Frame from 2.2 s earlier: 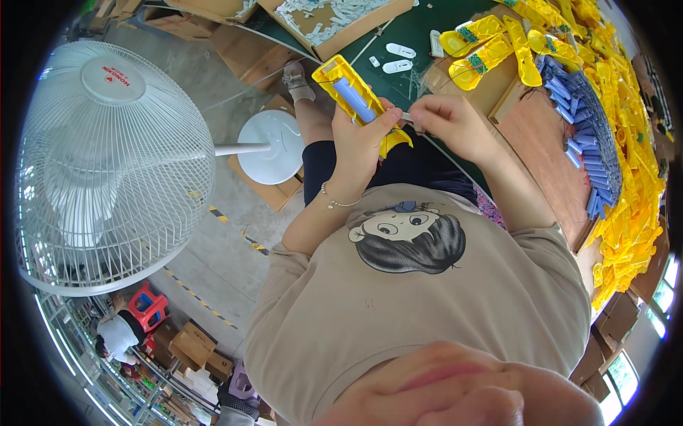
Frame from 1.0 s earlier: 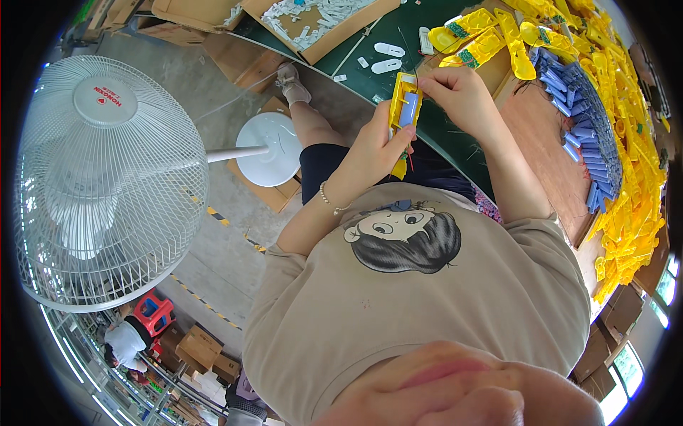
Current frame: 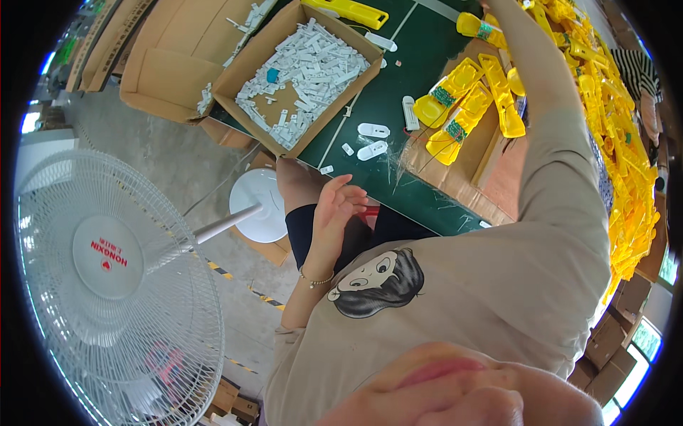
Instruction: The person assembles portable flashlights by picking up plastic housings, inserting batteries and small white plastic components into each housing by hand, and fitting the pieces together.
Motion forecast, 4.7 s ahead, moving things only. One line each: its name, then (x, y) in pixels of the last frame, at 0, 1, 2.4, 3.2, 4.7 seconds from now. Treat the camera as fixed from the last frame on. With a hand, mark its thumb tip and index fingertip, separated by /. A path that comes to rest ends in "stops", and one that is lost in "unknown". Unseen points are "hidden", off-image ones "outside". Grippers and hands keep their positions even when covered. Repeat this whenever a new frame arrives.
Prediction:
yellow flashlight housing: (448, 92) (430, 93) (405, 147) (421, 159) (391, 158)
white wired light panel: hidden hidden (448, 167) (426, 145) hidden
left hand: (352, 200)/(353, 172) (460, 169)/(463, 111) (421, 199)/(417, 155) (433, 212)/(429, 167) (411, 195)/(403, 168)
right hand: outside (513, 142)/(508, 102) (449, 159)/(445, 180) (444, 171)/(443, 152) (411, 221)/(417, 215)

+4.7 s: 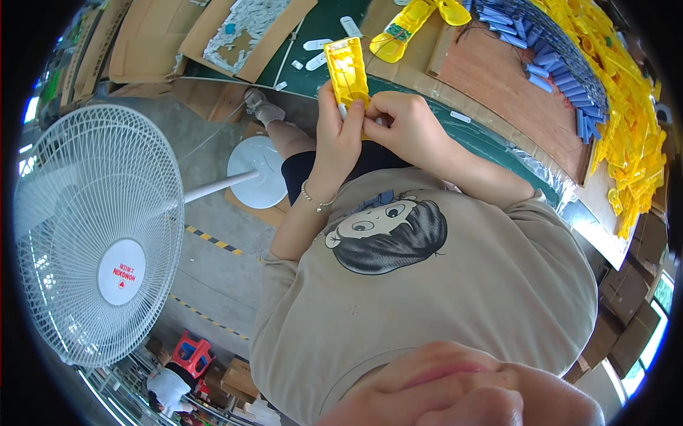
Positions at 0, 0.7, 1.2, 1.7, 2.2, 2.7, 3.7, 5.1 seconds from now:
yellow flashlight housing: (349, 83) (376, 160) (347, 89) (350, 90) (354, 96) (362, 92) (330, 110) (241, 130)
blue battery: hidden hidden hidden hidden hidden (390, 72) (329, 105) (230, 124)
left hand: (362, 102)/(349, 80) (376, 148)/(362, 67) (359, 109)/(343, 75) (361, 106)/(348, 86) (366, 112)/(359, 91) (372, 110)/(364, 84) (343, 121)/(335, 100) (258, 116)/(239, 109)
right hand: (366, 126)/(373, 121) (384, 140)/(367, 139) (368, 99)/(370, 92) (372, 125)/(377, 118) (489, 21)/(489, 16) (403, 62)/(404, 50) (326, 92)/(325, 77) (258, 92)/(261, 93)

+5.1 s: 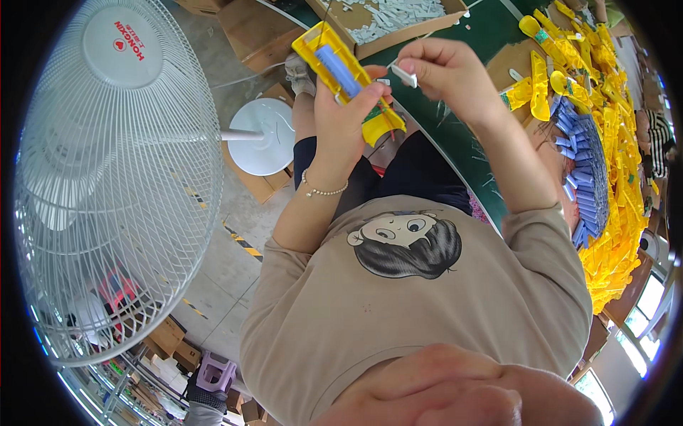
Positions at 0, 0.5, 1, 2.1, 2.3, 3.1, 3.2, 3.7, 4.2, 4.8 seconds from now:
yellow flashlight housing: (347, 85) (388, 99) (420, 110) hidden hidden hidden hidden hidden hidden hidden
yellow flashlight housing: (516, 95) (516, 95) (516, 95) (516, 95) (516, 95) (512, 101) (504, 118) (466, 110) (404, 74) (390, 75)
blue battery: (339, 71) (386, 86) (425, 107) hidden hidden hidden hidden hidden hidden hidden
small white plastic clip: (403, 76) (433, 109) (456, 95) hidden hidden hidden hidden hidden hidden hidden
white wired light panel: hidden hidden hidden hidden hidden (471, 100) (460, 154) (474, 170) (486, 187) (454, 177)
left hand: (381, 85)/(355, 64) (425, 108)/(400, 83) (438, 131)/(424, 104) (406, 116)/(400, 83) (405, 123)/(403, 93) (430, 105)/(432, 85) (456, 98)/(466, 89) (457, 113)/(474, 70) (420, 98)/(411, 44) (417, 77)/(388, 50)
right hand: (403, 67)/(398, 68) (446, 107)/(441, 117) (457, 84)/(454, 95) (543, 6)/(535, 7) outside (520, 121)/(510, 96) (513, 142)/(500, 120) (472, 183)/(461, 125) (468, 187)/(469, 130) (442, 179)/(451, 126)

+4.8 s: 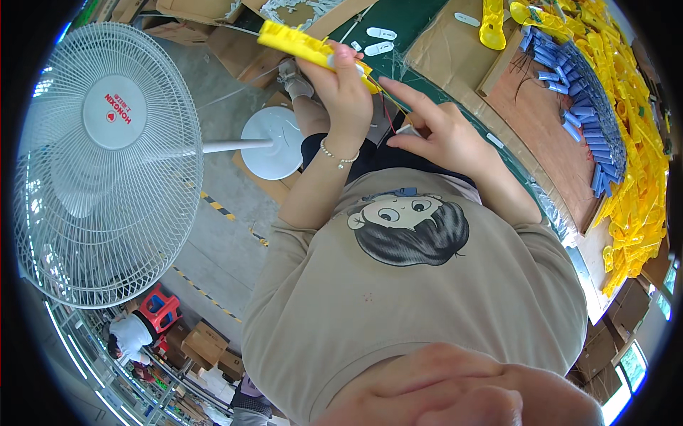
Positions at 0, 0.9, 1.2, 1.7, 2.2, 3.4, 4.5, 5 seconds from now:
yellow flashlight housing: (317, 55) (394, 74) (398, 75) (409, 82) (415, 101) (427, 129) (409, 76) (400, 76)
white wired light panel: (410, 132) (435, 67) (428, 67) (421, 53) (418, 53) (409, 93) hidden hidden
left hand: (344, 49)/(317, 36) (415, 109)/(407, 64) (420, 114)/(408, 64) (428, 119)/(411, 70) (432, 127)/(424, 83) (406, 96)/(399, 62) (413, 105)/(408, 64) (403, 92)/(397, 62)
right hand: (402, 138)/(388, 81) (456, 67)/(435, 82) (437, 72)/(434, 92) (433, 57)/(436, 71) (435, 52)/(430, 55) (426, 113)/(415, 90) (425, 85)/(430, 67) (413, 103)/(418, 102)

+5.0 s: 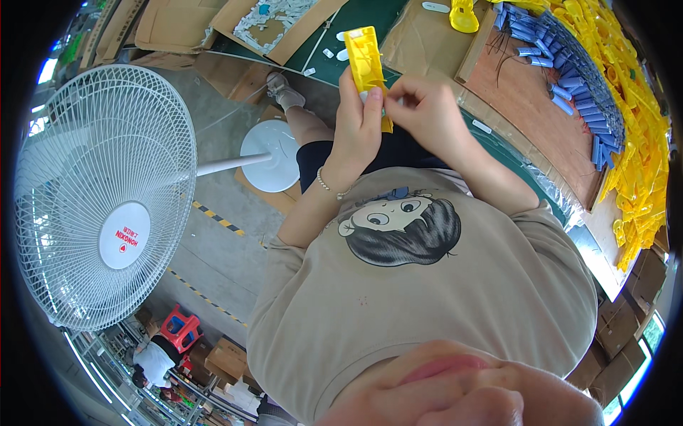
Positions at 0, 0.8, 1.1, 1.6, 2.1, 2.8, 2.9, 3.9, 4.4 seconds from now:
yellow flashlight housing: (368, 77) (389, 78) (384, 79) (373, 83) (356, 91) (288, 124) (288, 123) (262, 113) (315, 93)
blue battery: hidden hidden (406, 79) (390, 84) (369, 80) (300, 118) (299, 118) (265, 105) (333, 83)
small white plastic clip: hidden hidden hidden hidden hidden hidden hidden (269, 45) (314, 57)
left hand: (375, 92)/(366, 62) (394, 103)/(391, 74) (395, 107)/(389, 77) (389, 108)/(380, 79) (378, 102)/(374, 82) (312, 129)/(307, 116) (311, 129)/(306, 117) (284, 109)/(274, 99) (343, 101)/(332, 88)
right hand: (387, 101)/(393, 99) (522, 44)/(520, 31) (418, 73)/(419, 56) (397, 75)/(401, 63) (376, 74)/(377, 54) (280, 12)/(284, 7) (281, 11)/(286, 7) (275, 47)/(275, 43) (324, 55)/(322, 46)

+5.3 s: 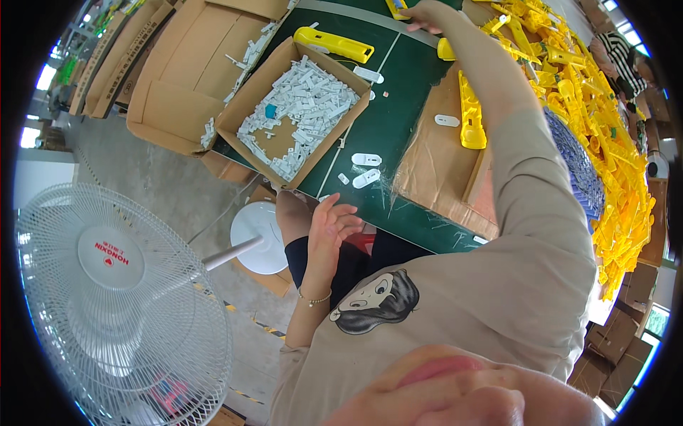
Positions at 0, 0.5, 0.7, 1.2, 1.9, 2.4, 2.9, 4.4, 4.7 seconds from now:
yellow flashlight housing: (447, 49) (468, 44) (487, 31) (390, 194) (316, 200) (336, 187) (380, 215) (416, 257) (399, 261)
white wired light panel: hidden hidden hidden (431, 254) (443, 219) (440, 279) (422, 184) (391, 252) (399, 238)
left hand: (335, 220)/(341, 192) (341, 213)/(343, 189) (338, 217)/(336, 193) (385, 202)/(409, 180) (348, 246)/(326, 170) (371, 230)/(351, 185) (403, 256)/(400, 205) (383, 255)/(383, 257) (404, 268)/(399, 259)
right hand: (412, 10)/(418, 22) (466, 52)/(466, 29) (490, 44)/(488, 32) (427, 242)/(413, 242) (441, 228)/(438, 216) (448, 281)/(445, 281) (427, 194)/(418, 172) (421, 255)/(397, 224) (420, 252)/(392, 221)

